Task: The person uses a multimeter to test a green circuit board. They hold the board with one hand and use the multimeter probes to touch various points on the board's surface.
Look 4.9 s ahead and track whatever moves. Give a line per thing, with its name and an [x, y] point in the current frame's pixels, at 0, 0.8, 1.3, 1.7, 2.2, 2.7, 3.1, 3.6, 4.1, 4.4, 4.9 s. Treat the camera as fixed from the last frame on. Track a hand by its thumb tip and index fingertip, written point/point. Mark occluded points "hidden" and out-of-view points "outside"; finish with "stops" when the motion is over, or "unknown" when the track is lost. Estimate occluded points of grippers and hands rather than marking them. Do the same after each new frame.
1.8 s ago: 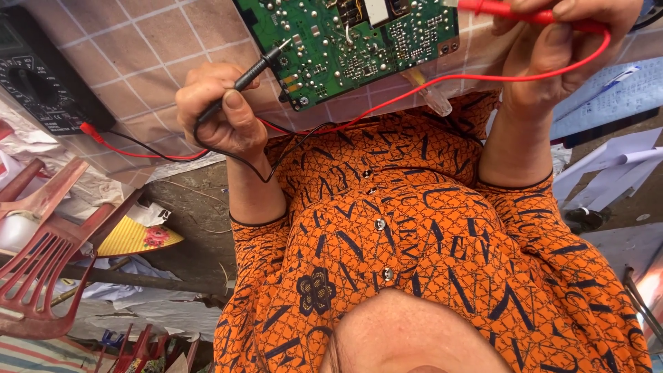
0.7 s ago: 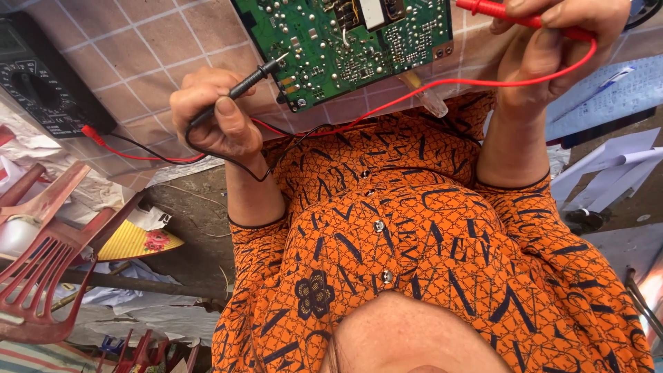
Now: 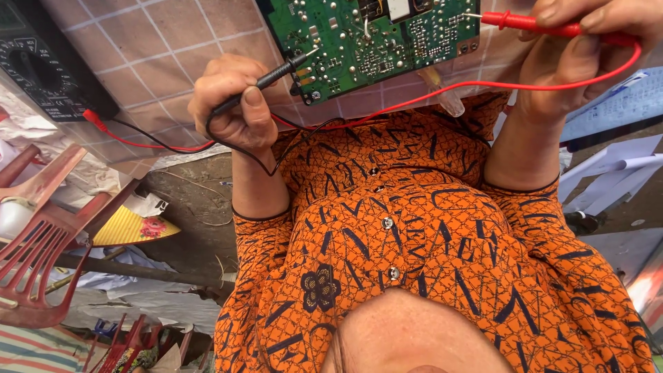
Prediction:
black multimeter probe: [264, 82] [272, 89] [277, 90] [273, 94] [266, 101] [266, 98] [269, 98] [268, 99] [270, 102] [269, 103] [271, 97]
red multimeter probe: [549, 27] [550, 31] [551, 33] [552, 35] [548, 36] [547, 33] [550, 37] [546, 40] [541, 41] [546, 40] [538, 42]
left hand: [250, 90]/[251, 85] [258, 93]/[256, 91] [260, 92]/[260, 91] [257, 96]/[258, 95] [250, 105]/[247, 105] [249, 104]/[248, 100] [251, 104]/[247, 102] [249, 106]/[246, 102] [254, 106]/[253, 105] stops
right hand: [588, 26]/[596, 26] [591, 35]/[602, 33] [594, 33]/[601, 29] [598, 32]/[599, 28] [598, 30]/[595, 27] [600, 30]/[598, 16] [594, 34]/[631, 16] [588, 36]/[587, 28] [581, 29]/[584, 34] [591, 31]/[591, 31] [581, 34]/[588, 36]

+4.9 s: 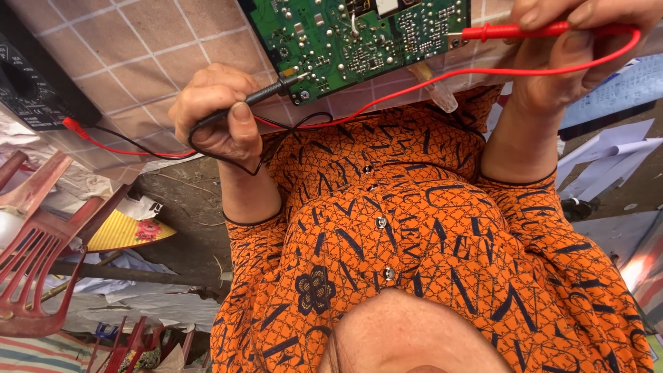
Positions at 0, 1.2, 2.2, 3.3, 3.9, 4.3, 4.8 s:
black multimeter probe: [259, 96] [308, 89] [317, 91] [286, 101] [265, 110] [269, 97] [282, 94]
red multimeter probe: [537, 30] [503, 34] [515, 27] [506, 29] stops
left hand: [241, 102]/[239, 103] [293, 99]/[292, 98] [303, 103]/[301, 101] [273, 109]/[274, 109] [254, 122]/[251, 121] [259, 114]/[254, 106] [270, 115]/[272, 112]
right hand: [581, 20]/[588, 21] [524, 20]/[531, 27] [547, 8]/[551, 12] [530, 19]/[541, 10] [533, 21]/[542, 8] stops

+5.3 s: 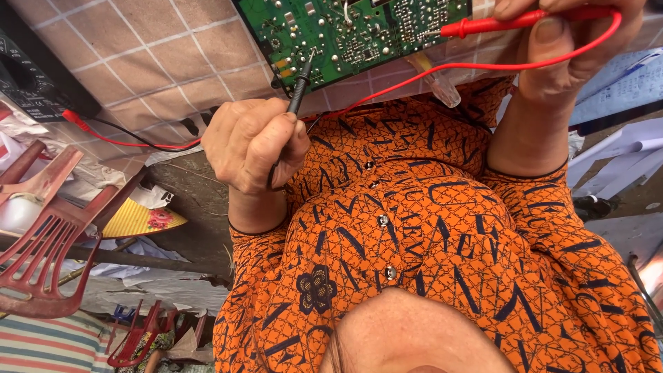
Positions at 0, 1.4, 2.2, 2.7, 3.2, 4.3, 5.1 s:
black multimeter probe: [296, 99] [322, 92] [310, 90] [313, 84] [309, 80] [306, 87] [305, 86]
red multimeter probe: [516, 23] [508, 21] [510, 21] [507, 21] [502, 21] [515, 23] [516, 19]
left hand: [296, 120]/[292, 120] [315, 113]/[311, 109] [299, 108]/[297, 104] [303, 101]/[298, 96] [295, 96]/[294, 93] [290, 102]/[288, 99] [290, 99]/[289, 98]
right hand: [549, 13]/outside [537, 19]/outside [540, 18]/outside [534, 20]/outside [532, 17]/outside [543, 18]/[553, 6] [549, 9]/[561, 3]

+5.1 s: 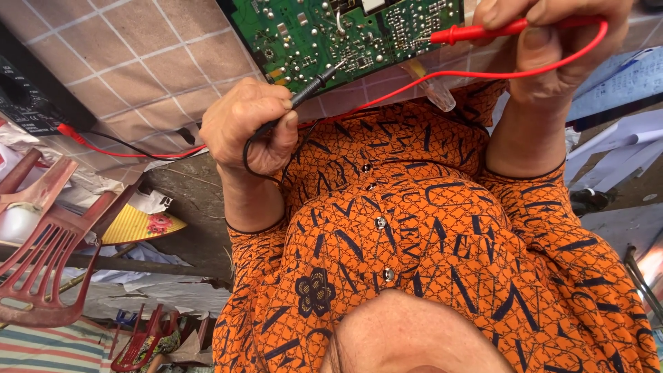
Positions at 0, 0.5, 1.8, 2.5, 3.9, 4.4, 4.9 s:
black multimeter probe: [304, 95] [314, 97] [320, 100] [314, 98] [313, 101] [318, 100] [324, 98]
red multimeter probe: [508, 28] [501, 33] [495, 40] [530, 28] [501, 34] [502, 36] [500, 31]
left hand: [289, 108]/[288, 107] [299, 112]/[298, 109] [308, 113]/[307, 111] [298, 116]/[296, 111] [300, 116]/[299, 115] [305, 114]/[304, 113] [313, 112]/[314, 112]
right hand: [539, 19]/[550, 12] [530, 27]/[537, 16] [520, 28]/[526, 27] [564, 18]/[570, 8] [529, 27]/[534, 17] [527, 31]/[538, 18] [525, 26]/[534, 9]

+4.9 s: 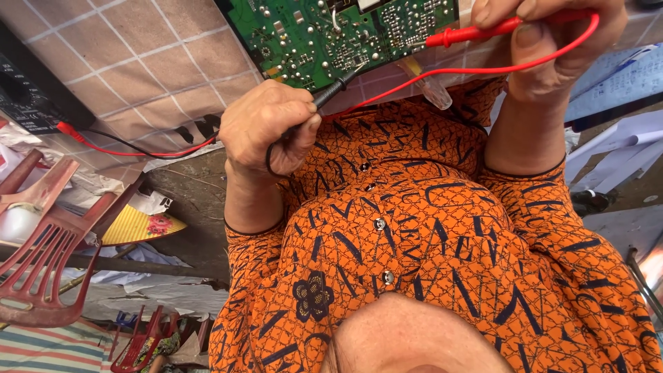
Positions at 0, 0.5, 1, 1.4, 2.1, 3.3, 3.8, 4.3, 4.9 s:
black multimeter probe: [323, 97] [322, 98] [328, 102] [340, 102] [328, 109] [315, 99] [308, 97] [308, 95] [311, 86]
left hand: [312, 112]/[313, 112] [307, 113]/[308, 112] [315, 121]/[313, 118] [327, 120]/[327, 120] [319, 126]/[317, 126] [303, 117]/[301, 114] [300, 115]/[295, 112] [294, 113]/[293, 111] [297, 108]/[294, 105]

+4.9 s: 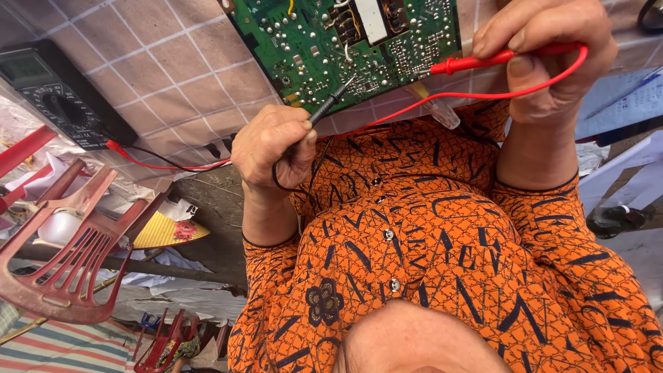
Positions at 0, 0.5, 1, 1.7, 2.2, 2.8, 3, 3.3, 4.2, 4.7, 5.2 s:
black multimeter probe: [320, 113] [315, 115] [312, 117] [307, 112] [303, 110] [311, 103] [316, 106] [268, 104] [274, 98] [274, 92] [274, 93]
red multimeter probe: [499, 57] [497, 53] [497, 54] [499, 53] [497, 53] [500, 54] [500, 54] [518, 45] [526, 27] [514, 33] [522, 36]
left hand: [307, 132]/[305, 129] [302, 133]/[302, 131] [302, 132]/[299, 130] [295, 129]/[297, 127] [292, 125]/[293, 125] [301, 124]/[300, 118] [303, 126]/[303, 123] [258, 123]/[252, 121] [261, 120]/[254, 116] [259, 113]/[253, 107] [261, 112]/[257, 106]
right hand: [517, 48]/[524, 43] [511, 44]/[519, 38] [512, 46]/[522, 40] [514, 43]/[524, 37] [512, 48]/[522, 34] [512, 46]/[519, 38] [516, 47]/[523, 39] [541, 38]/[547, 34] [566, 45]/[569, 36] [542, 53]/[538, 47] [543, 63]/[542, 54]

